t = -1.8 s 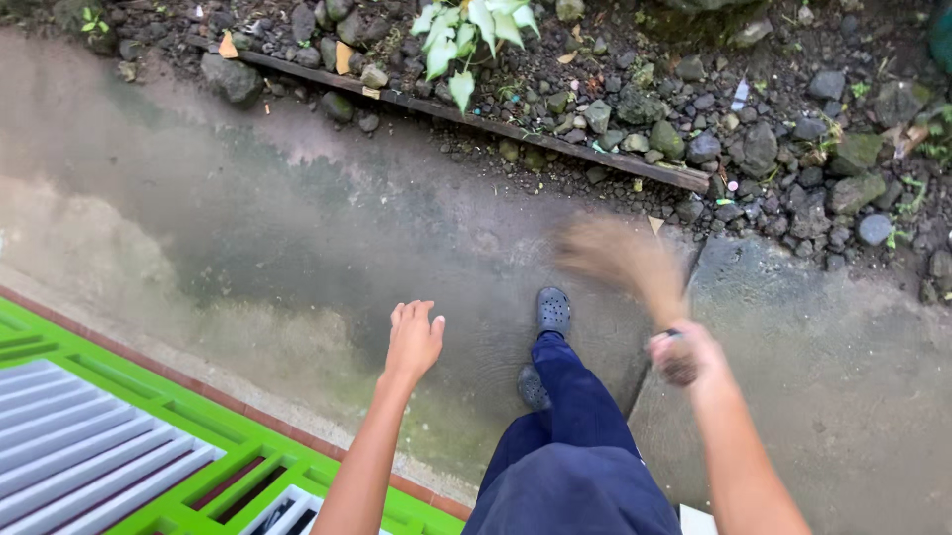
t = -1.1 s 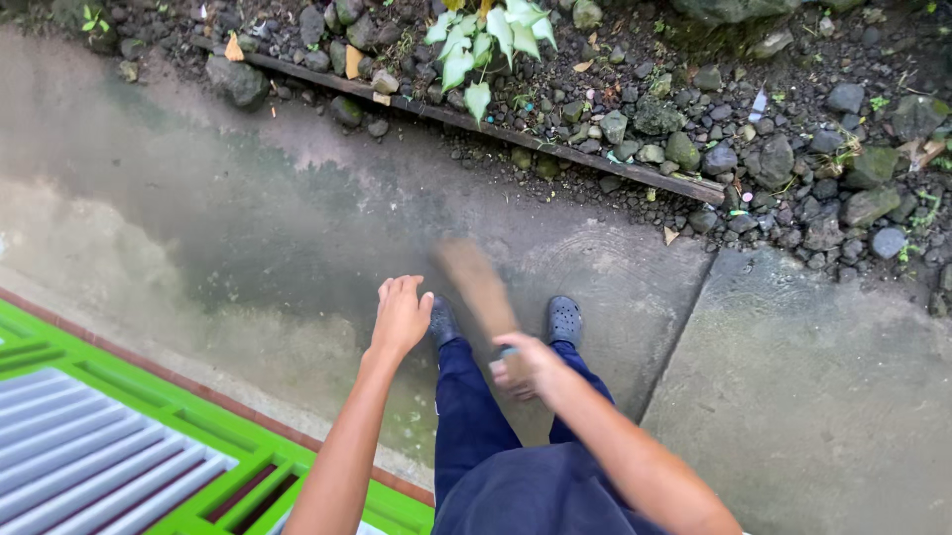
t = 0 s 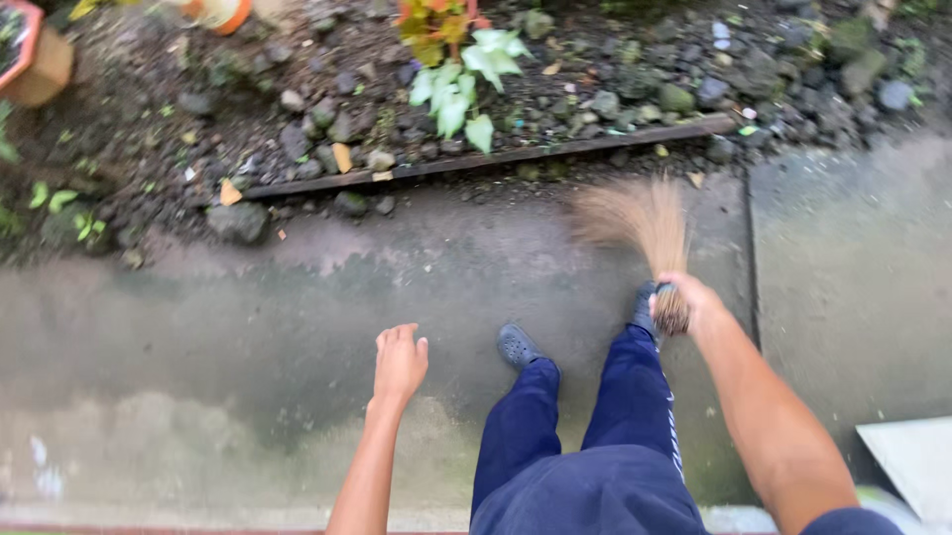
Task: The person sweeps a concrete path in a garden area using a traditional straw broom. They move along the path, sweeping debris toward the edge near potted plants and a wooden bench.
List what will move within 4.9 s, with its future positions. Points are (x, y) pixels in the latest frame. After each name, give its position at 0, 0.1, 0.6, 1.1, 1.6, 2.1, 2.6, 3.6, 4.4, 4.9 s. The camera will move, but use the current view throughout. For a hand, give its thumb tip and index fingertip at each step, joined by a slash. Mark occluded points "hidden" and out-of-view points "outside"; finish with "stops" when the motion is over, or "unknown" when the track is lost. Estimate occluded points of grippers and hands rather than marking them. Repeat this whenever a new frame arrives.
straw stick broom: (659, 250) (697, 246) (651, 336) outside outside outside outside outside outside outside
left hand: (423, 342)/(412, 325) (436, 329)/(428, 312) (555, 263)/(551, 245) (722, 227)/(719, 210) (879, 222)/(880, 208) outside outside outside outside outside
right hand: (652, 278)/(647, 294) (672, 280)/(667, 292) (677, 362)/(678, 385) outside/(931, 422) (903, 320)/(898, 329) outside outside outside outside outside

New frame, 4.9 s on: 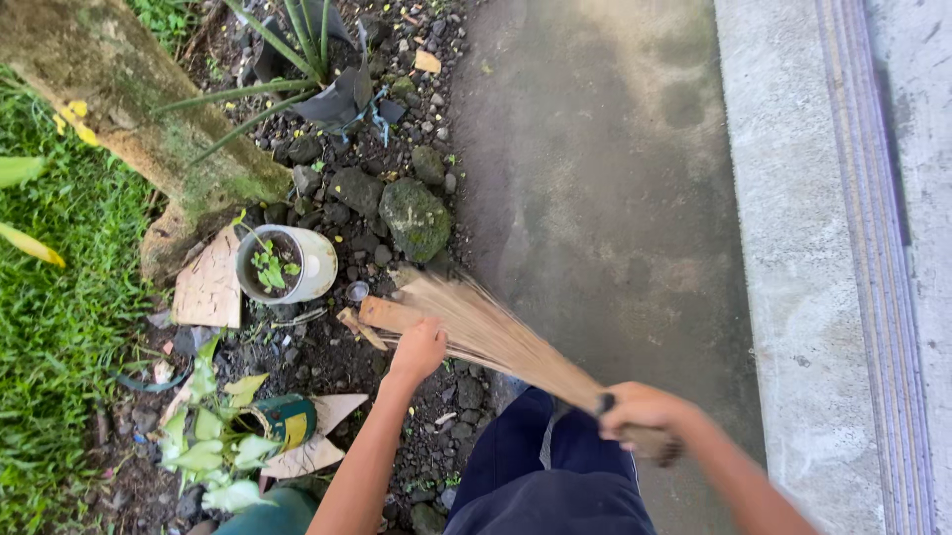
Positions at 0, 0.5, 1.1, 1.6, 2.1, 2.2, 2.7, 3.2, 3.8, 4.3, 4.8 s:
straw stick broom: (528, 357) (653, 237) (758, 123) (534, 115) (599, 42) (503, 72) outside outside outside outside outside
left hand: (442, 330)/(439, 322) (436, 281)/(434, 276) (501, 168)/(496, 165) (489, 136)/(483, 129) (428, 63)/(423, 58) (417, 54)/(413, 50) outside outside outside outside outside
right hand: (608, 433)/(603, 421) (620, 287)/(636, 296) (754, 194)/(763, 202) (624, 159)/(623, 159) (570, 103)/(581, 102) (515, 125)/(517, 127) outside outside outside outside outside

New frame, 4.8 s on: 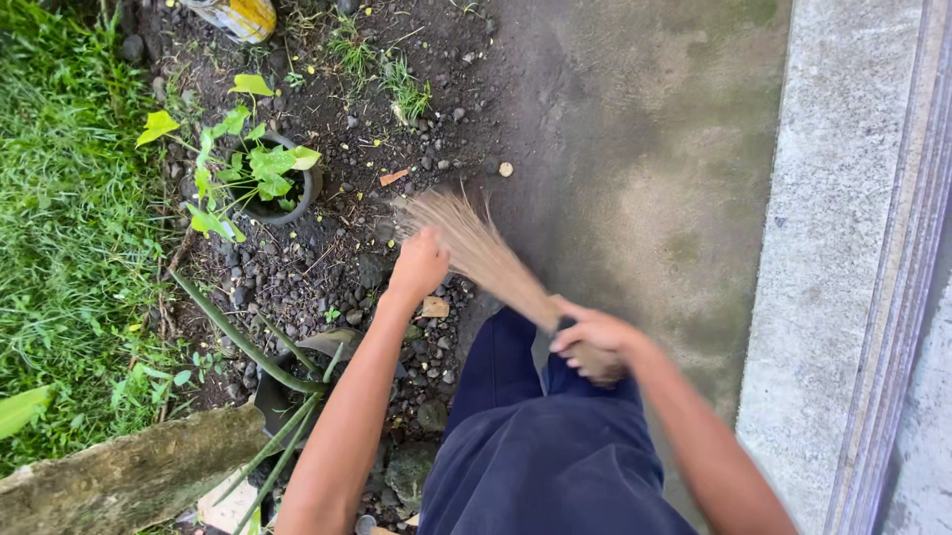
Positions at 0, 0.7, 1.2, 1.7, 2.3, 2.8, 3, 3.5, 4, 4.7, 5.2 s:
straw stick broom: (506, 279) (539, 161) outside (549, 41) outside outside outside outside outside outside outside
left hand: (446, 245)/(438, 226) (506, 93)/(500, 79) (551, 12)/(542, 8) outside outside outside outside outside outside outside (638, 66)/(627, 78)
right hand: (565, 346)/(560, 298) (589, 213)/(581, 192) outside (681, 66)/(624, 56) outside outside outside outside outside outside outside

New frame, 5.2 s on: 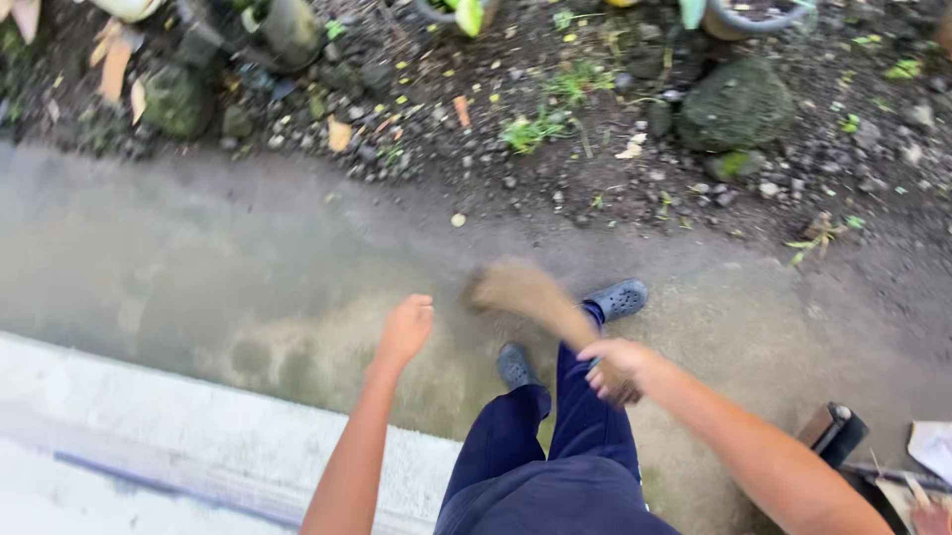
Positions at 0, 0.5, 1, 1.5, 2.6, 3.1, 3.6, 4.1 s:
straw stick broom: (553, 315) (424, 420) (524, 201) (437, 358) (348, 141) (236, 364) (204, 178) (203, 219)
left hand: (426, 310)/(426, 304) (343, 409)/(340, 398) (345, 410)/(340, 395) (377, 337)/(372, 328) (294, 380)/(292, 375) (216, 414)/(220, 409) (178, 380)/(175, 374) (121, 282)/(119, 280)
right hand: (580, 357)/(589, 376) (461, 449)/(469, 462) (523, 271)/(529, 277) (471, 366)/(490, 376) (375, 218)/(390, 224) (263, 366)/(284, 374) (213, 227)/(219, 239) (237, 243)/(243, 249)

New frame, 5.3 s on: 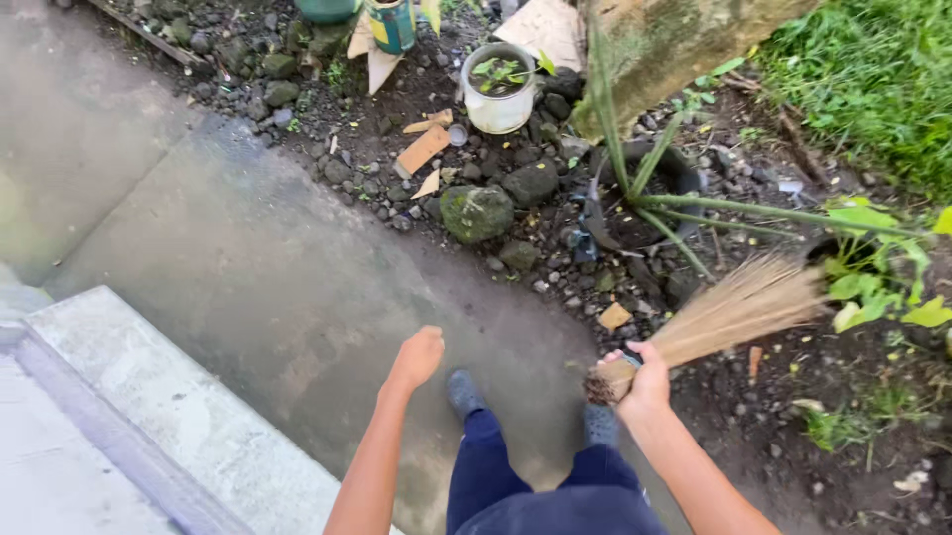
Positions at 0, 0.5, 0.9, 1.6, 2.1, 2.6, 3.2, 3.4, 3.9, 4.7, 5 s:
straw stick broom: (699, 330) (469, 265) (303, 185) (433, 123) (428, 159) (510, 183) (548, 313) (588, 432) (682, 318) (741, 331) (809, 501)
left hand: (437, 339)/(436, 329) (335, 303)/(335, 293) (314, 282)/(313, 288) (370, 199)/(369, 202) (377, 191)/(377, 196) (357, 186)/(357, 194) (455, 161)/(463, 161) (484, 160)/(490, 163) (600, 231)/(597, 242) (771, 267)/(766, 269) (823, 241)/(817, 243)
right hand: (633, 344)/(629, 350) (426, 280)/(418, 291) (325, 207)/(320, 226) (441, 151)/(438, 166) (435, 190)/(435, 203) (501, 226)/(500, 236) (531, 389)/(530, 403) (562, 473)/(556, 484) (638, 333)/(635, 342) (703, 366)/(697, 370) (752, 511)/(741, 509)

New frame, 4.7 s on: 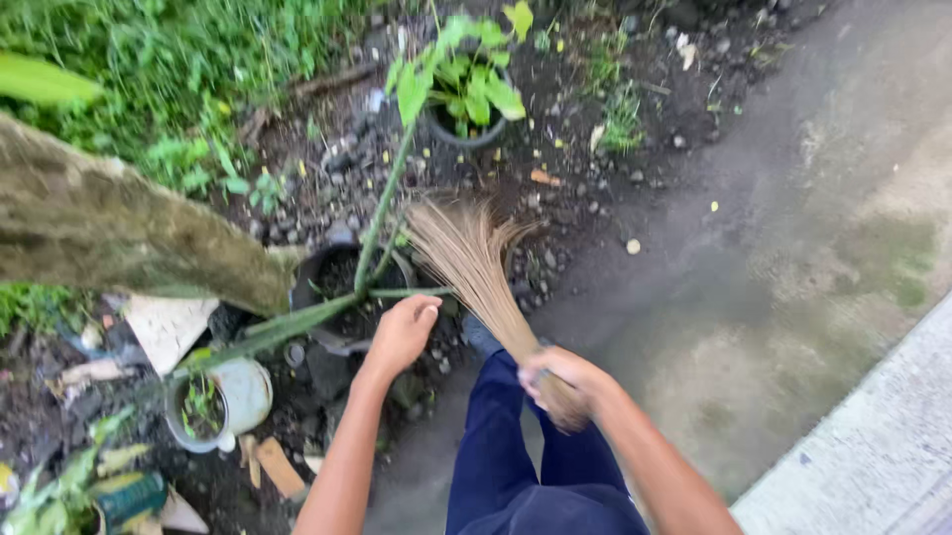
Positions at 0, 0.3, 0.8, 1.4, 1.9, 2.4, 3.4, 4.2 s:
straw stick broom: (498, 312) (680, 281) (463, 266) (467, 245) (624, 263) (462, 277) (843, 212) (854, 96)
left hand: (429, 305)/(432, 296) (407, 244)/(412, 238) (416, 218)/(420, 212) (376, 220)/(381, 219) (390, 196)/(397, 195) (464, 178)/(471, 177) (788, 92)/(781, 99) (819, 61)/(806, 68)
right hand: (529, 370)/(533, 375) (683, 350)/(680, 356) (498, 336)/(503, 337) (471, 309)/(473, 311) (623, 337)/(622, 341) (525, 366)/(525, 364) (879, 329)/(870, 330) (900, 229)/(876, 210)

